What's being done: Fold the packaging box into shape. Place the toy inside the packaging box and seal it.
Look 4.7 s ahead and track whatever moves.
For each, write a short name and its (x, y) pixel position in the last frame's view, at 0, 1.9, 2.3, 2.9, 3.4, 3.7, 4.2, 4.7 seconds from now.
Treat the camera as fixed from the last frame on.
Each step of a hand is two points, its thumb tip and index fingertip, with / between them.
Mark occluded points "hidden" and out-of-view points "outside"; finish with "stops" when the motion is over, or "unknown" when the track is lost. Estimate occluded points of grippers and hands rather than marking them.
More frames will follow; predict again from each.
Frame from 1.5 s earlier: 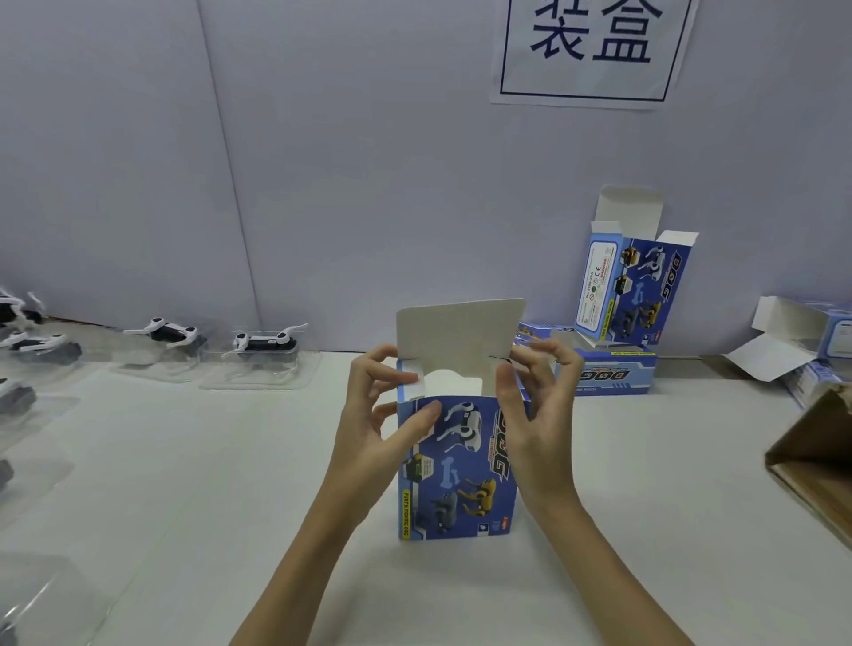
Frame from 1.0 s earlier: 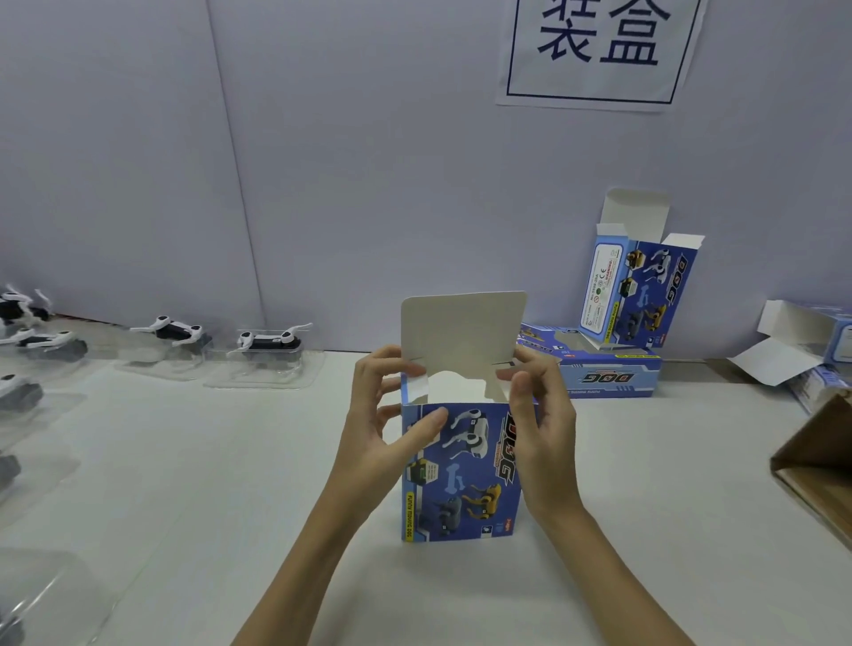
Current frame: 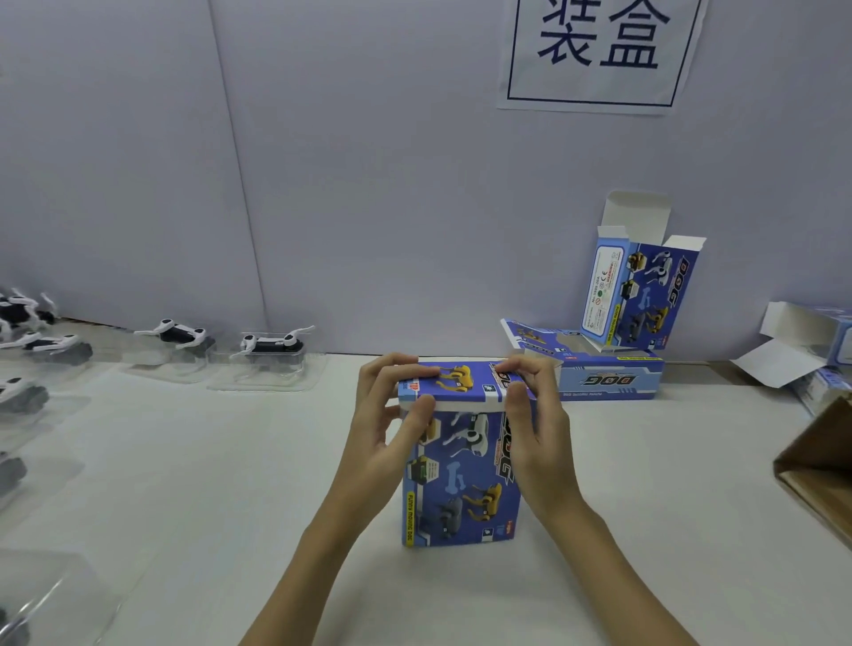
blue DOG toy box: (461, 464) hidden hidden (372, 417) (347, 400) (333, 381) (374, 405) (393, 413)
toy robot dog in clear tray: (20, 615) (20, 615) (17, 598) (443, 340) (491, 395) (487, 431) (469, 466) (490, 472)
right hand: (517, 374)/(502, 361) (226, 465)/(234, 462) outside (446, 348)/(458, 324) (497, 408)/(497, 369) (495, 434)/(474, 400) (462, 448)/(451, 401) (475, 451)/(471, 404)

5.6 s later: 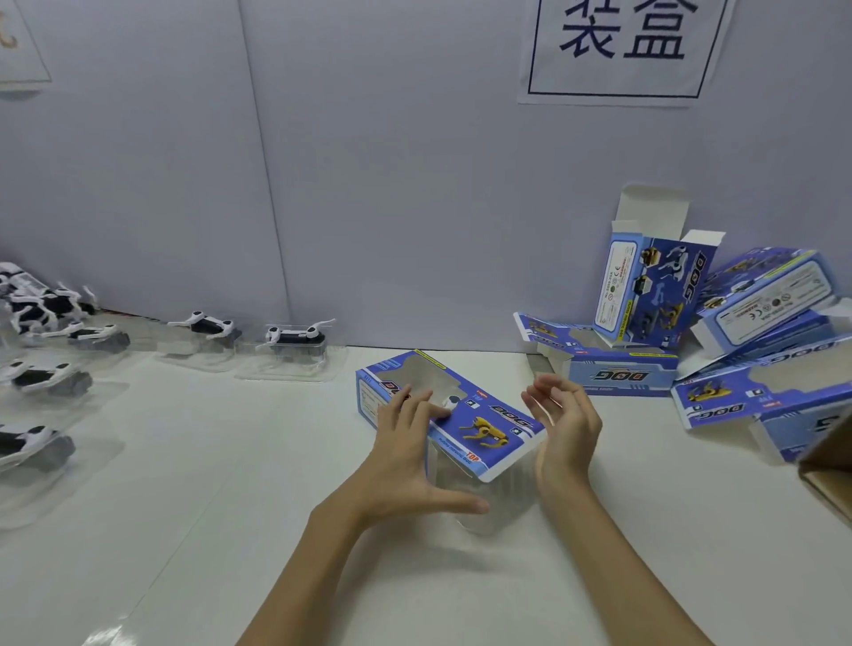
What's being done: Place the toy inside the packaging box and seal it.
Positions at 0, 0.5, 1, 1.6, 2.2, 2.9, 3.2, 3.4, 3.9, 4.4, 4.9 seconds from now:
blue DOG toy box: (433, 410) (437, 413) (438, 398) (464, 420) (453, 436) (453, 434) (454, 433) (454, 434) (458, 390) (422, 405) (413, 407)
toy robot dog in clear tray: (482, 490) (434, 394) (444, 382) (459, 363) (451, 371) (450, 369) hidden hidden hidden hidden hidden
left hand: (485, 502)/(453, 411) (443, 442)/(446, 410) (415, 400)/(411, 373) (432, 389)/(407, 335) (425, 383)/(426, 360) (434, 369)/(408, 337) (441, 391)/(417, 356) (421, 370)/(416, 357) (490, 427)/(414, 338) (468, 448)/(428, 338) (491, 444)/(432, 342)
right hand: (552, 396)/(540, 384) (517, 421)/(500, 407) (471, 414)/(476, 393) (520, 360)/(519, 336) (505, 365)/(476, 359) (507, 359)/(504, 331) (519, 360)/(497, 356) (495, 367)/(494, 354) (504, 362)/(507, 350) (494, 364)/(499, 379) (475, 375)/(479, 329)

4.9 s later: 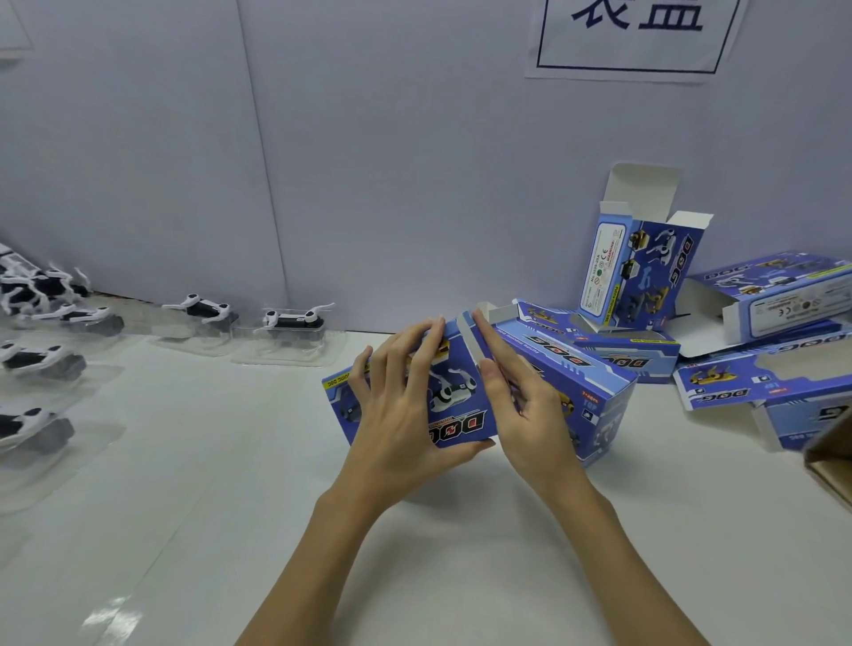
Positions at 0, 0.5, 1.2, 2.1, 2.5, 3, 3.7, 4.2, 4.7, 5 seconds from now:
blue DOG toy box: (417, 393) (418, 392) (418, 393) (414, 389) (411, 385) (411, 386) (409, 387) (405, 385) (386, 373) (388, 374)
left hand: (496, 431)/(437, 325) (494, 431)/(447, 332) (493, 429)/(471, 349) (489, 420)/(462, 344) (486, 418)/(457, 345) (487, 416)/(450, 336) (487, 418)/(450, 340) (481, 412)/(449, 329) (451, 394)/(396, 312) (455, 398)/(393, 302)
right hand: (481, 360)/(485, 313) (487, 364)/(488, 315) (487, 365)/(487, 316) (486, 371)/(484, 320) (476, 369)/(480, 314) (484, 374)/(484, 320) (480, 370)/(481, 323) (472, 376)/(471, 328) (444, 392)/(458, 333) (453, 389)/(455, 342)

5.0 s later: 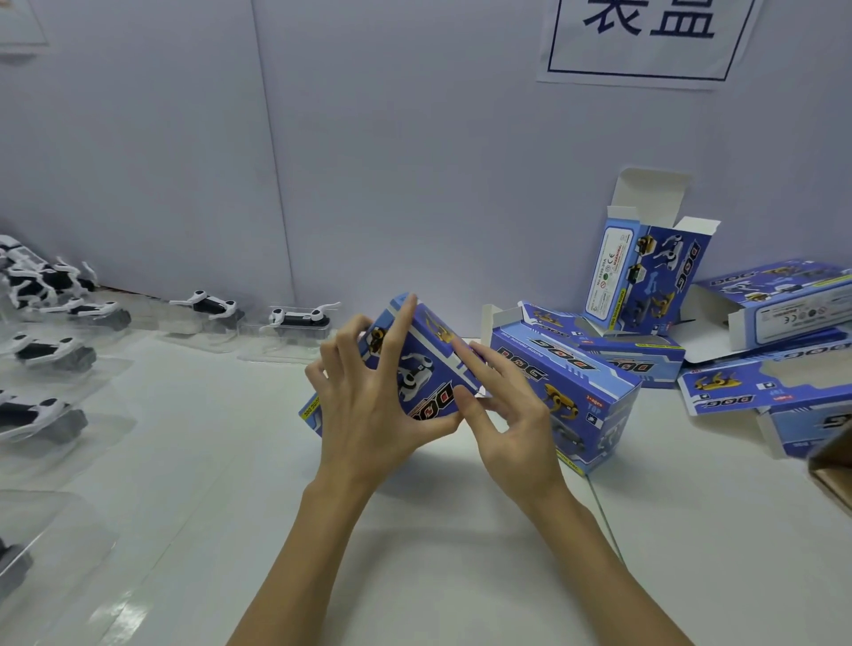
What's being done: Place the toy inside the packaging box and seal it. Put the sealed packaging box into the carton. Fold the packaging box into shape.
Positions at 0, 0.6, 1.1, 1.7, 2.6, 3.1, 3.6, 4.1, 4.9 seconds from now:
blue DOG toy box: (395, 373) (395, 376) (410, 373) (461, 374) (451, 373) (452, 385) outside hidden hidden
blue DOG toy box: (570, 394) (570, 394) (570, 394) (570, 394) (570, 394) (570, 394) (570, 394) (513, 346) (490, 413)
left hand: (462, 399)/(402, 302) (467, 405)/(412, 325) (473, 403)/(433, 334) (457, 399)/(417, 338) (416, 355)/(401, 343) (386, 349)/(396, 335) (349, 342)/(396, 357) (411, 361)/(397, 361) (439, 390)/(411, 314)
right hand: (461, 389)/(463, 342) (452, 392)/(458, 339) (461, 388)/(460, 344) (549, 345)/(531, 322) (521, 354)/(522, 340) (527, 355)/(523, 358) (721, 336)/(746, 340) (527, 362)/(536, 350) (474, 382)/(498, 337)

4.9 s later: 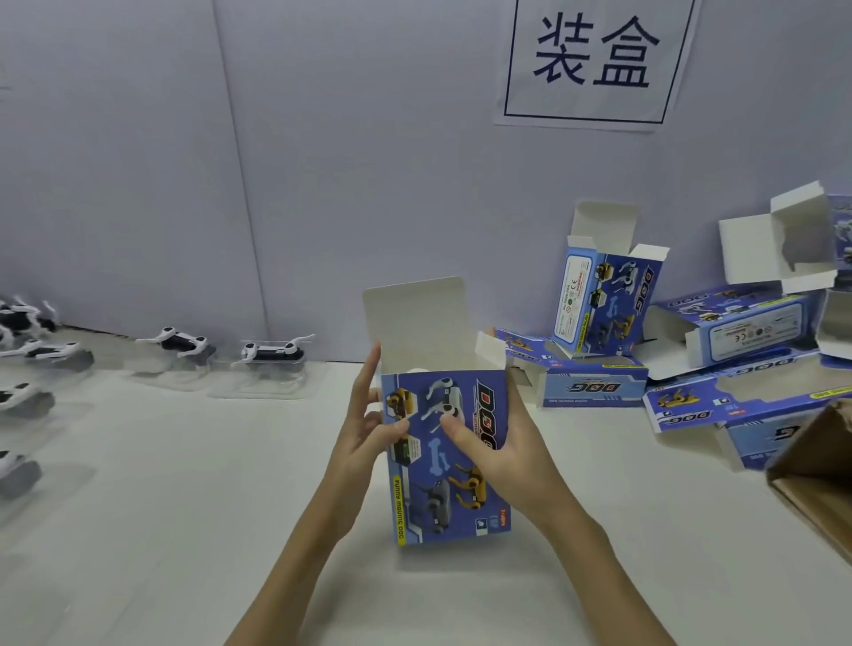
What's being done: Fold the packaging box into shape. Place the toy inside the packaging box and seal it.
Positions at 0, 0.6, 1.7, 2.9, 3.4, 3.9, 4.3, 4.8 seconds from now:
blue DOG toy box: (446, 453) (455, 466) (455, 472) hidden hidden (327, 431) (315, 428) (325, 421)
toy robot dog in clear tray: outside outside outside outside outside (415, 361) (508, 413) (490, 451)
left hand: (410, 423)/(381, 348) (426, 407)/(411, 378) (420, 398)/(396, 362) unknown
right hand: (444, 413)/(468, 367) (476, 394)/(475, 370) (493, 386)/(510, 358) (236, 476)/(230, 471) outside (412, 359)/(421, 339) (514, 418)/(526, 396) (492, 456)/(509, 429)

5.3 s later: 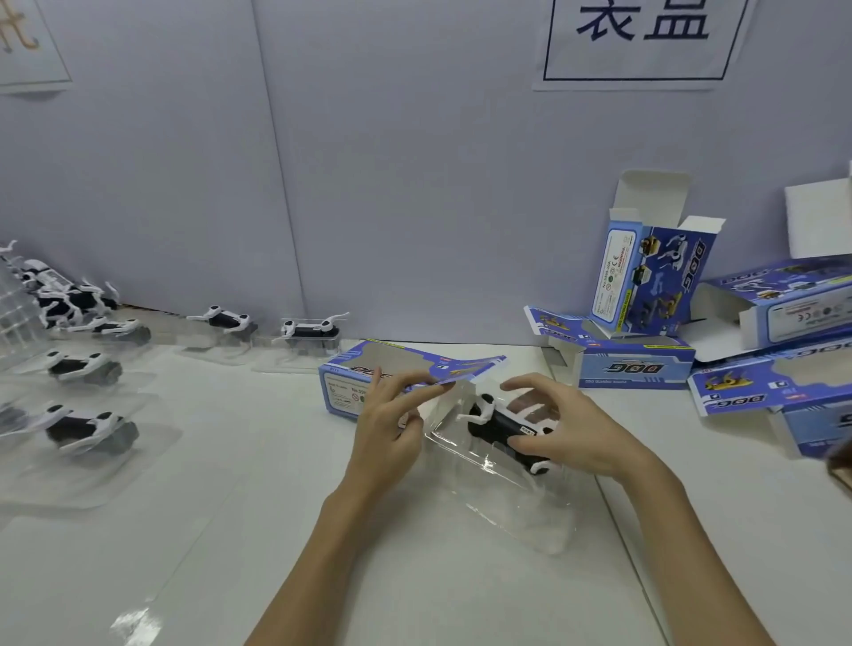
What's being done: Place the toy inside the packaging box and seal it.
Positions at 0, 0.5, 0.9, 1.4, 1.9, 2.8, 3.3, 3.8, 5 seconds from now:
blue DOG toy box: (393, 384) (409, 390) (415, 392) (423, 395) (421, 397) (409, 392) (420, 401) (438, 401) (480, 432)
toy robot dog in clear tray: (509, 437) (518, 440) (522, 440) (527, 445) (531, 446) (529, 420) (511, 438) (480, 405) (472, 359)
left hand: (403, 414)/(445, 382) (425, 429)/(469, 399) (438, 436)/(473, 410) (462, 453)/(481, 415) (460, 464)/(489, 412) (452, 462)/(463, 367) (487, 450)/(494, 387) (492, 434)/(487, 363) (468, 394)/(428, 331)
right hand: (513, 444)/(504, 392) (519, 438)/(517, 393) (527, 435)/(533, 380) (529, 433)/(533, 383) (517, 427)/(530, 387) (530, 408)/(538, 377) (507, 418)/(520, 386) (530, 404)/(522, 375) (533, 357)/(518, 331)

